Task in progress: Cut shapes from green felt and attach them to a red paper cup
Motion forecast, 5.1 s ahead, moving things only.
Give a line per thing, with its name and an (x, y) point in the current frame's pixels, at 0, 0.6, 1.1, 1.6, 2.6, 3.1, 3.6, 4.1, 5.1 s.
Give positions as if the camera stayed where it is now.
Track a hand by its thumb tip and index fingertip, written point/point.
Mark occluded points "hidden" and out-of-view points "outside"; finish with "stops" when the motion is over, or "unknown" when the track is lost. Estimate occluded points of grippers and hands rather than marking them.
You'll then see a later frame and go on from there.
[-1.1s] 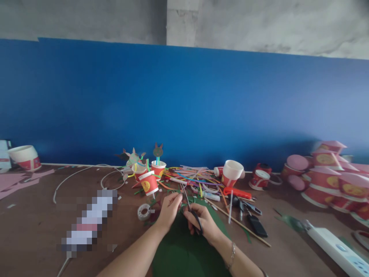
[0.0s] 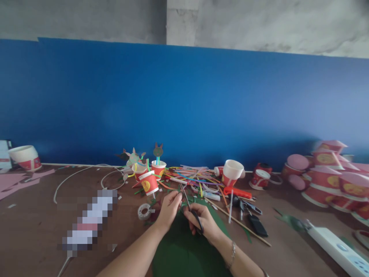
black-handled scissors: (190, 208) (190, 208) (190, 208) (190, 208) (194, 206) (201, 202) (207, 200) (206, 199) (203, 203)
small green felt piece: (182, 193) (182, 194) (182, 194) (181, 194) (181, 193) (178, 200) hidden hidden hidden
left hand: (182, 194)/(179, 204) (182, 195)/(180, 204) (183, 196)/(181, 204) (182, 196)/(181, 204) (181, 194)/(179, 201) (176, 203)/(176, 208) (182, 207)/(186, 206) (187, 241)/(194, 224) (189, 200)/(188, 203)
right hand: (183, 212)/(186, 216) (183, 212)/(186, 217) (183, 212)/(186, 217) (183, 213)/(187, 219) (187, 207)/(190, 213) (193, 199)/(194, 204) (200, 196)/(200, 201) (200, 195)/(199, 200) (194, 201)/(197, 198)

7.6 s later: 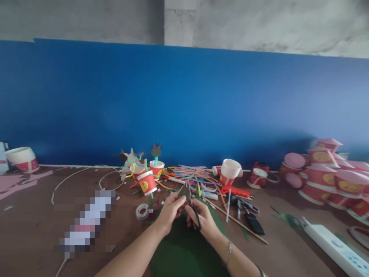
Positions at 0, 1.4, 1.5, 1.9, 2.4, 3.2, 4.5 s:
left hand: (187, 197)/(185, 202) (184, 195)/(181, 204) (183, 194)/(179, 204) (183, 194)/(177, 206) (182, 194)/(177, 204) (180, 194)/(175, 203) (184, 196)/(183, 204)

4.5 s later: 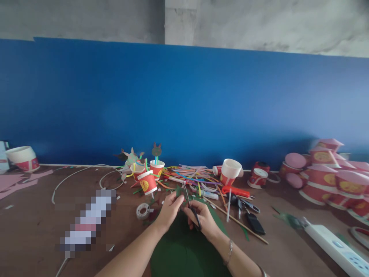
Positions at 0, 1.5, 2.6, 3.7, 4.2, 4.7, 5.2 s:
left hand: (185, 196)/(183, 204) (183, 195)/(182, 202) (182, 195)/(180, 203) (181, 193)/(176, 203) stops

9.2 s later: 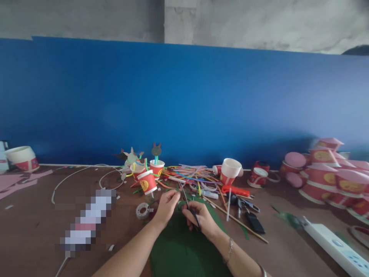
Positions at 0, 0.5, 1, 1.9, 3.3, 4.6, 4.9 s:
black-handled scissors: (189, 206) (189, 206) (188, 206) (189, 206) (189, 206) (198, 202) (201, 202)
left hand: (180, 193)/(176, 203) (180, 193)/(176, 203) (181, 193)/(178, 203) (181, 194)/(178, 202) (180, 193)/(176, 202) (179, 192)/(177, 200) (183, 200)/(181, 204)
right hand: (181, 210)/(184, 214) (181, 211)/(185, 215) (181, 211)/(185, 215) (182, 209)/(185, 214) (182, 210)/(185, 215) (190, 199)/(192, 202) (194, 196)/(200, 198)

